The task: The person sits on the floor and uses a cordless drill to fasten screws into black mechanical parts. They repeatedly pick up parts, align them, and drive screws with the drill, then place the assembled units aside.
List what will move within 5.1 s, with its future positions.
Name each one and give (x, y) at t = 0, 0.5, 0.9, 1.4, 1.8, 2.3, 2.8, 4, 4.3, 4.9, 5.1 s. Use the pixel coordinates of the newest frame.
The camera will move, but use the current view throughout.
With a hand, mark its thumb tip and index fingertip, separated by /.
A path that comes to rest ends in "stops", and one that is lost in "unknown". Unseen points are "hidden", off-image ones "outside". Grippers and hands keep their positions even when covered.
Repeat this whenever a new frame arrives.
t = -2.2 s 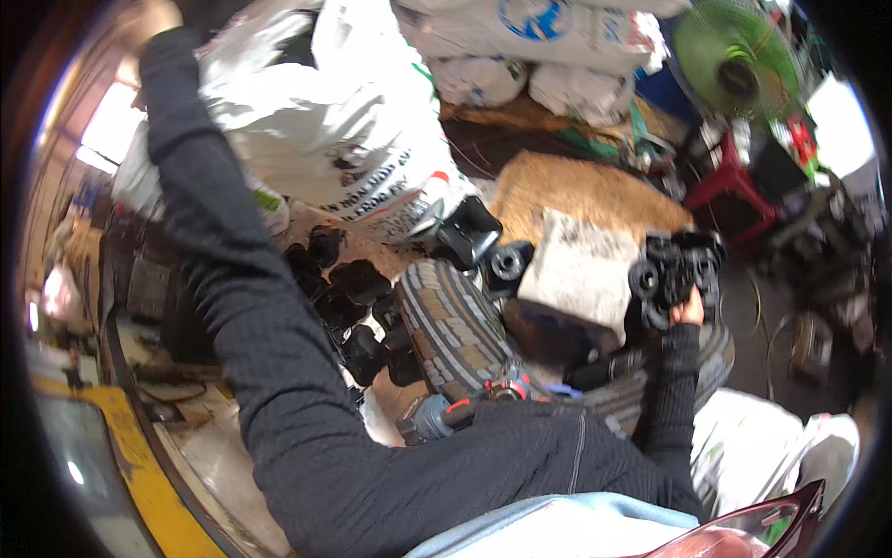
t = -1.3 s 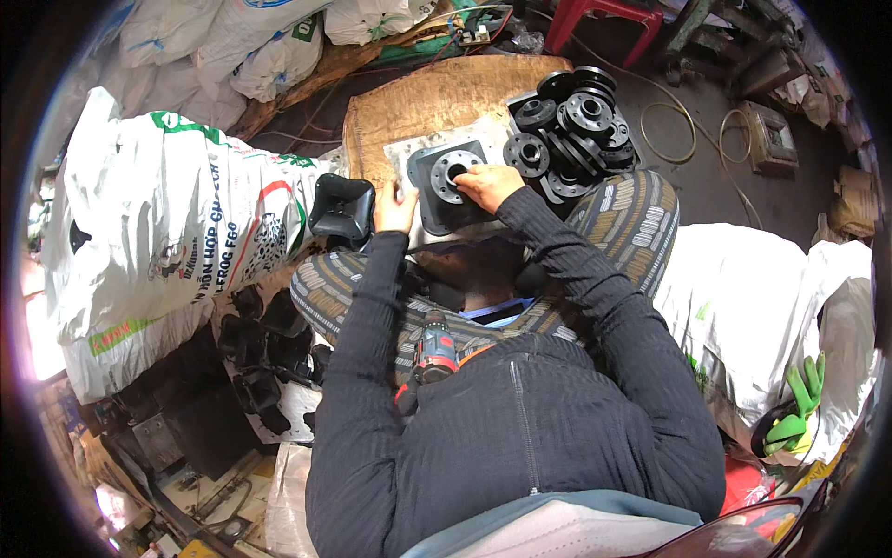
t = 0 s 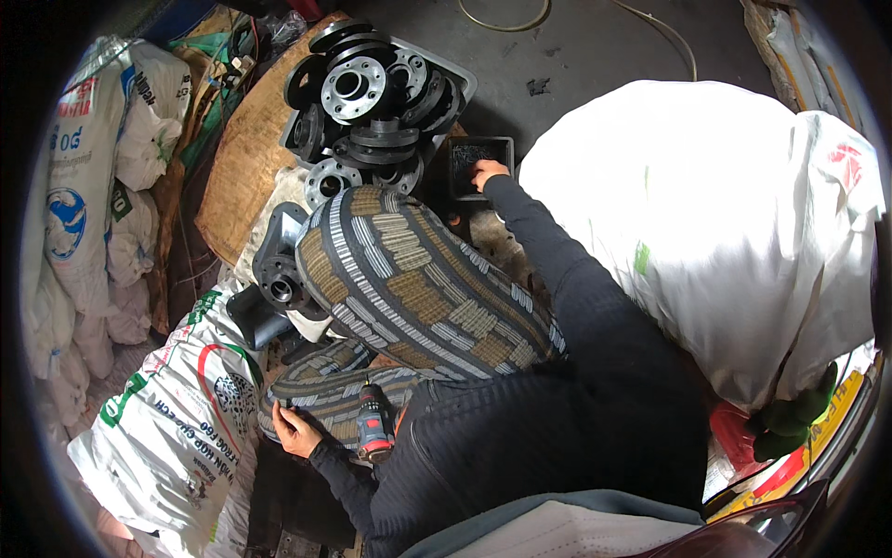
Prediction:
small gray box of screws: (478, 166) (478, 166) (478, 166) (477, 167) (493, 179) (553, 236) (525, 223) (555, 247) (507, 192) (485, 161) (487, 161)
left hand: (282, 410)/(275, 403) (283, 410)/(275, 402) (282, 405)/(275, 398) (280, 404)/(272, 397) (272, 406)/(260, 388) (494, 239)/(465, 185) (466, 244)/(439, 204) (483, 248)/(459, 235) (441, 292)/(402, 235) (335, 370)/(323, 350) (335, 365)/(324, 346)
right hand: (479, 180)/(468, 160) (468, 179)/(454, 153) (469, 175)/(465, 157) (493, 173)/(518, 147) (516, 194)/(514, 177) (599, 245)/(586, 201) (565, 241)/(563, 184) (574, 259)/(577, 195) (534, 217)/(535, 166) (502, 182)/(516, 150) (489, 172)/(481, 155)

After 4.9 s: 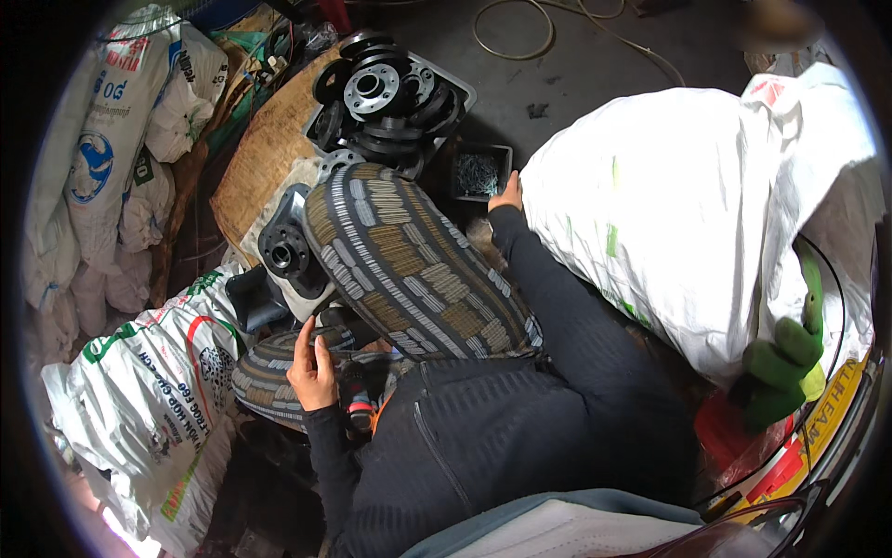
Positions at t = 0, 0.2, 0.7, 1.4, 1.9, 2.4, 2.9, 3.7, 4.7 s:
handful of silver screws: hidden hidden hidden (482, 178) (497, 171) hidden hidden (323, 290) hidden
left hand: (319, 340)/(310, 319) (319, 336)/(311, 317) (317, 351)/(310, 338) (318, 345)/(312, 330) (319, 345)/(312, 331) (327, 329)/(318, 309) (325, 354)/(318, 351) (305, 319)/(301, 297) (275, 285)/(275, 281)
right hand: (495, 195)/(510, 166) (484, 184)/(478, 169) (475, 175)/(470, 157) (482, 159)/(477, 159) (492, 151)/(484, 146) (479, 145)/(456, 126) (303, 306)/(283, 311) (307, 272)/(282, 266) (315, 246)/(319, 252)

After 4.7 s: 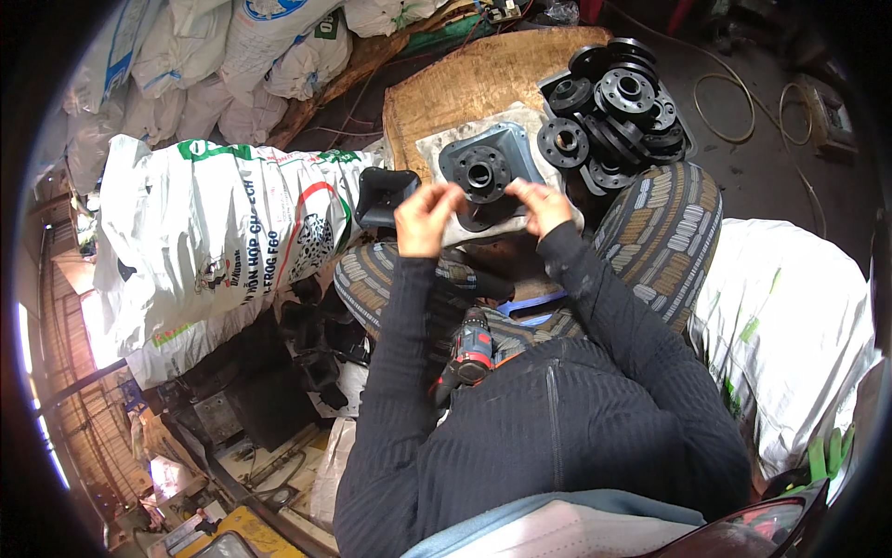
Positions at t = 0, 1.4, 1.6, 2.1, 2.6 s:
left hand: (460, 196)/(459, 193) (445, 160)/(448, 161) (442, 159)/(449, 159) (449, 164)/(456, 171) (440, 180)/(436, 172)
right hand: (513, 187)/(509, 194) (485, 171)/(494, 181) (489, 169)/(498, 177) stops

